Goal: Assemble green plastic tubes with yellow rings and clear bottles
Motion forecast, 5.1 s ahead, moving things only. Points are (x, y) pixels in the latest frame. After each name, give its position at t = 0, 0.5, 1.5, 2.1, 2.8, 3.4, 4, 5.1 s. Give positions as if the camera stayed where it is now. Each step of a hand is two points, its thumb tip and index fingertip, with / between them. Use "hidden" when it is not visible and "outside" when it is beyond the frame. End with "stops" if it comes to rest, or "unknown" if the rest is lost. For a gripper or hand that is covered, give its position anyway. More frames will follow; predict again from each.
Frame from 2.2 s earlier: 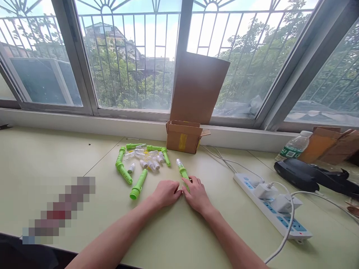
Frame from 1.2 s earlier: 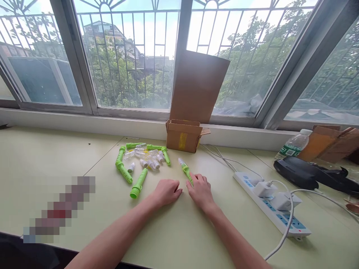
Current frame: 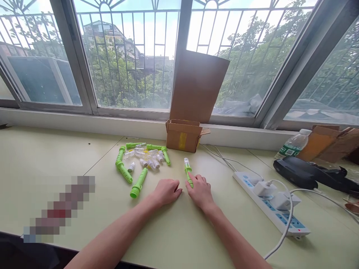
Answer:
green plastic tube with clear bottle attached: (188, 172) (189, 171) (196, 171) stops
green plastic tube: (166, 155) (166, 155) (166, 155) (166, 155) (168, 157) (170, 160) (169, 162) (203, 171)
left hand: (181, 191)/(175, 193) (181, 191)/(175, 193) (180, 190)/(175, 192) (177, 175)/(175, 170) (178, 176)/(177, 170) (177, 174)/(177, 172) (173, 174)/(172, 174) (193, 190)/(201, 180)
right hand: (188, 182)/(188, 174) (189, 181)/(190, 175) (188, 179)/(185, 174) (180, 188)/(181, 196) (180, 189)/(179, 194) (180, 189)/(179, 195) (180, 189)/(178, 194) (198, 173)/(189, 178)

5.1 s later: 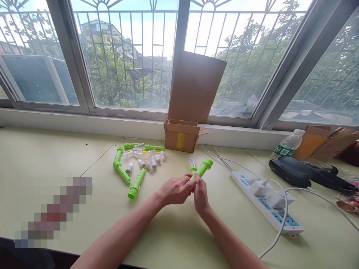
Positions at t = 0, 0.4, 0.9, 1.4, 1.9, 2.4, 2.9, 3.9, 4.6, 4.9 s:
green plastic tube: (201, 171) (194, 172) (194, 171) (194, 172) (189, 172) (188, 173) (188, 173) (185, 174) stops
left hand: (191, 190)/(199, 180) (188, 190)/(196, 179) (183, 189)/(193, 178) (178, 181)/(182, 173) (162, 173)/(160, 171) (161, 172)/(157, 169) (151, 171)/(154, 166) (169, 167)/(170, 161) (172, 167)/(173, 159) (173, 170)/(174, 161)
right hand: (196, 173)/(186, 178) (190, 173)/(189, 184) (188, 174)/(187, 184) (186, 174)/(183, 179) (181, 176)/(180, 177) (181, 177)/(179, 178) (181, 177)/(179, 179) (177, 180)/(176, 180) stops

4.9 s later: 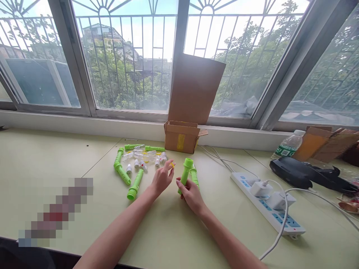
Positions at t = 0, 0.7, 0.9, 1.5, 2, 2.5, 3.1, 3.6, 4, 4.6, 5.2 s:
yellow plastic ring: (173, 165) (177, 169) (178, 169) (179, 171) (176, 171) (179, 174) (175, 168) (174, 165) (177, 169) stops
left hand: (173, 171)/(174, 162) (175, 170)/(178, 170) (176, 171)/(179, 171) (176, 172)/(178, 174) (176, 173)/(178, 170) (177, 174)/(179, 176) (175, 171)/(177, 162) (177, 172)/(179, 170) (175, 171)/(179, 169) (175, 172)/(176, 171) (175, 173)/(178, 169)

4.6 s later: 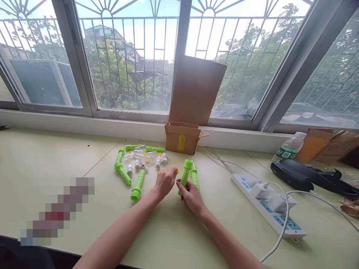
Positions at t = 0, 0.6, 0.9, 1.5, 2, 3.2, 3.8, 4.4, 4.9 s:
yellow plastic ring: (177, 171) (179, 171) (180, 173) (178, 171) (174, 166) (175, 167) (175, 169) (171, 168) (172, 167)
left hand: (176, 173)/(177, 172) (175, 173)/(179, 170) (176, 174)/(178, 177) (177, 173)/(180, 168) (176, 173)/(179, 172) (172, 171)/(175, 172) (175, 171)/(176, 167) (177, 168)/(174, 164) (176, 170)/(174, 164)

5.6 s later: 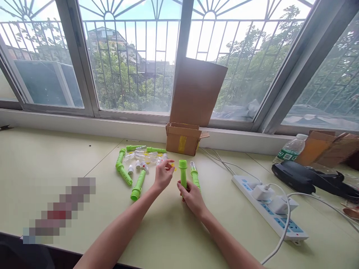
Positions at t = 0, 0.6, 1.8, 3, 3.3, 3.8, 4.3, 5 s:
green plastic tube: (183, 178) (180, 178) (179, 178) (181, 180) (183, 186) (185, 201) stops
yellow plastic ring: (172, 165) (170, 163) (172, 162) (173, 166) (176, 170) (178, 177) (180, 175) (180, 175)
left hand: (174, 168)/(175, 162) (172, 162)/(168, 164) (171, 161)/(171, 161) (175, 167)/(174, 161) (180, 173)/(179, 167) (180, 178)/(182, 172) (181, 177)/(182, 171) (180, 179)/(179, 176)
right hand: (178, 184)/(179, 189) (177, 187)/(177, 191) (180, 189)/(184, 193) (183, 189)/(181, 190) (179, 188)/(181, 174) stops

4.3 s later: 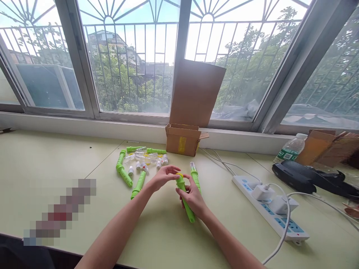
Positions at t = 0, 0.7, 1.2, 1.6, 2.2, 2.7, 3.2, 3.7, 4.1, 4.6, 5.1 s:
left hand: (181, 177)/(182, 172) (180, 180)/(179, 177) (179, 181)/(177, 177) (180, 181)/(177, 177) (185, 178)/(182, 176) (184, 178)/(181, 176) (184, 178)/(183, 177) (185, 178)/(180, 177) stops

